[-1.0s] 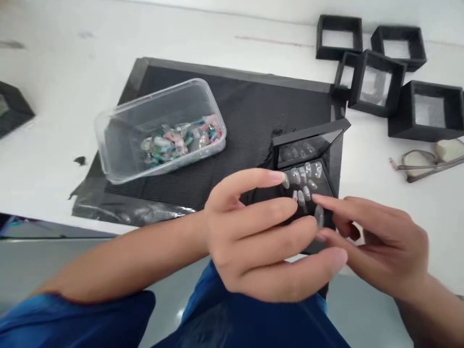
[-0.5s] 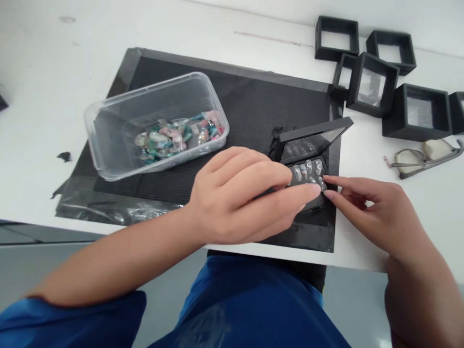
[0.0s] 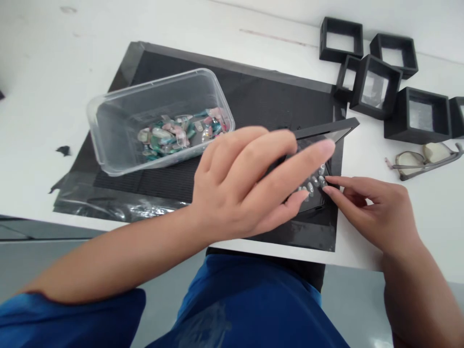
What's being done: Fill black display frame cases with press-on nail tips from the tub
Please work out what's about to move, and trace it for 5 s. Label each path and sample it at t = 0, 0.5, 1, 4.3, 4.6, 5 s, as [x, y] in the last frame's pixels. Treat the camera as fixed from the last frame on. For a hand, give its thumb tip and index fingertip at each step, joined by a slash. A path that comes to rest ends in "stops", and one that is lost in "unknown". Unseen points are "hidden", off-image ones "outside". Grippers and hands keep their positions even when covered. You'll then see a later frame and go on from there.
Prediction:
black display frame case with silver nails: [313, 172] [309, 174] [318, 187] outside outside outside
left hand: [302, 187]/[316, 145] [283, 152]/[291, 125] [302, 259]/[320, 208] outside [154, 233]/[169, 200] [209, 213]/[212, 178]
right hand: [329, 189]/[325, 184] [348, 182]/[342, 180] [346, 209]/[351, 200] unknown

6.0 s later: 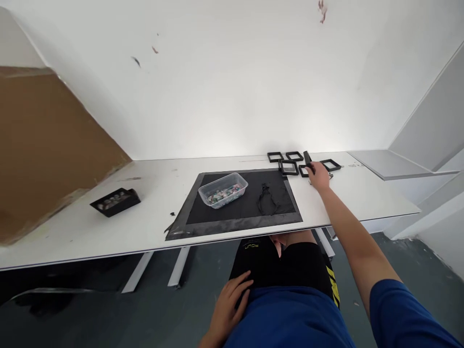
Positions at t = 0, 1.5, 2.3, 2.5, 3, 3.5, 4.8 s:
black hinged display frame case: [309, 162] [279, 275] [283, 269] [275, 284] [284, 295] [291, 321] [276, 280]
left hand: [246, 291]/[255, 281] [297, 315]/[266, 246] [297, 315]/[270, 241] [279, 287]/[262, 270] [287, 308]/[295, 303] outside/[288, 262] outside/[280, 240]
right hand: [306, 167]/[310, 161] [275, 279]/[270, 266] [291, 273]/[281, 278] [286, 295]/[280, 281] [302, 301]/[299, 314] [310, 317]/[312, 335] [284, 281]/[283, 283]

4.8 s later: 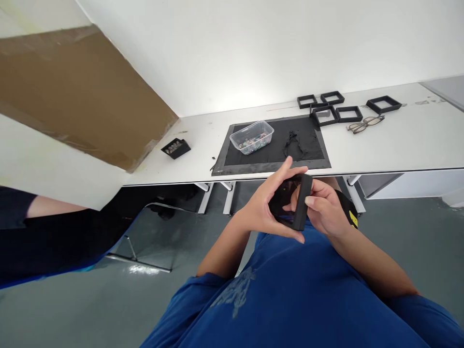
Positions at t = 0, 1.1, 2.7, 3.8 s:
black hinged display frame case: [294, 202] [294, 204] [303, 145] [308, 152]
right hand: [299, 197]/[300, 202] [311, 203]/[312, 218] [322, 125]/[327, 134] [322, 136]/[328, 141]

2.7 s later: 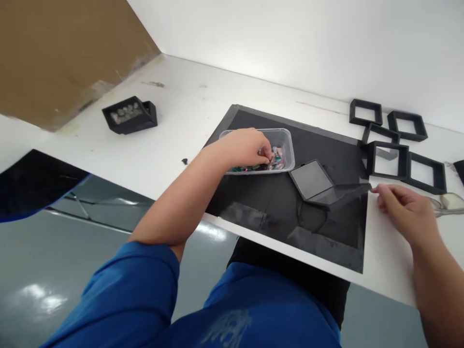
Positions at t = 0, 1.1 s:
black hinged display frame case: [330, 189] [332, 201]
right hand: [379, 186]/[374, 195] [369, 200]/[369, 203]

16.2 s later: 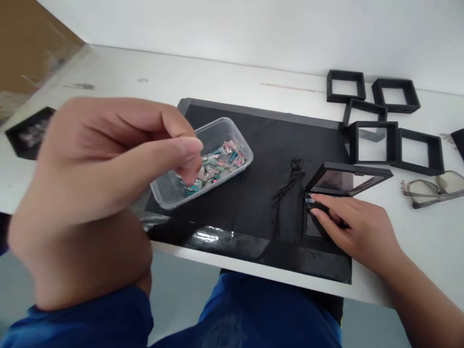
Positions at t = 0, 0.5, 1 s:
right hand: [315, 210]/[311, 199] [313, 201]/[325, 217] [339, 194]/[336, 215]

